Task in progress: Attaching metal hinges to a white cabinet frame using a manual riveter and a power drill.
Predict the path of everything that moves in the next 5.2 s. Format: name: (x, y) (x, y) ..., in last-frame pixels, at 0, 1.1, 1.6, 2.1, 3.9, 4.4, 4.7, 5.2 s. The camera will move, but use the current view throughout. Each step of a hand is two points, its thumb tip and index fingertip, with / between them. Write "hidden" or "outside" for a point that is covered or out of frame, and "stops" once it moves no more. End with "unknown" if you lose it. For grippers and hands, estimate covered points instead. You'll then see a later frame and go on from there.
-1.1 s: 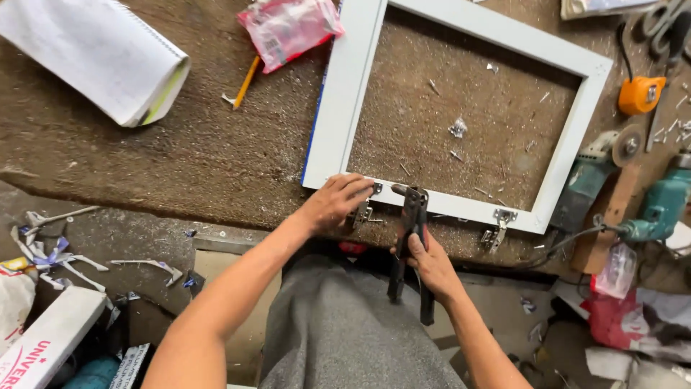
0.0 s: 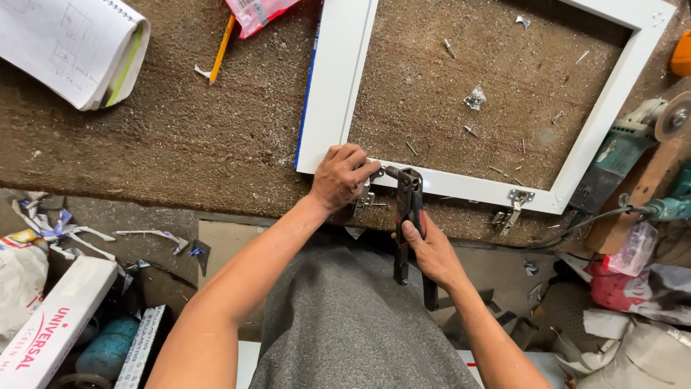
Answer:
black and red hand riveter: (411, 229) (412, 221) hidden hidden (474, 52) stops
teal power drill: (677, 197) hidden hidden hidden hidden hidden (469, 268) (433, 252)
right hand: (401, 216)/(403, 231) (407, 248)/(405, 200) unknown

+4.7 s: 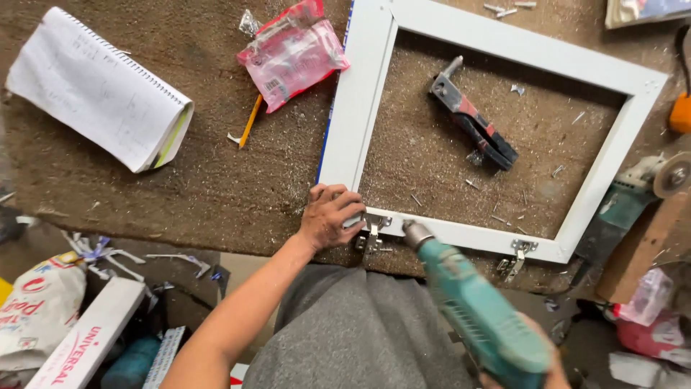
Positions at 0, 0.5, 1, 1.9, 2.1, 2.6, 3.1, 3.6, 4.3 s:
teal power drill: (480, 308) (437, 295) (440, 297) (421, 276) (421, 277) (416, 275) (477, 283) outside outside
left hand: (367, 219)/(363, 209) (373, 213)/(368, 202) (375, 212)/(370, 203) (361, 206)/(369, 203) (360, 204)/(368, 202) (366, 204)/(369, 201) (371, 214)/(369, 206) (381, 212)/(378, 201) (487, 122)/(454, 101)
right hand: (407, 235)/(409, 229) (447, 352)/(473, 296) (453, 357)/(476, 294) (446, 354)/(453, 264) (444, 355)/(450, 267) (439, 346)/(443, 261) (523, 356)/(520, 282) outside outside

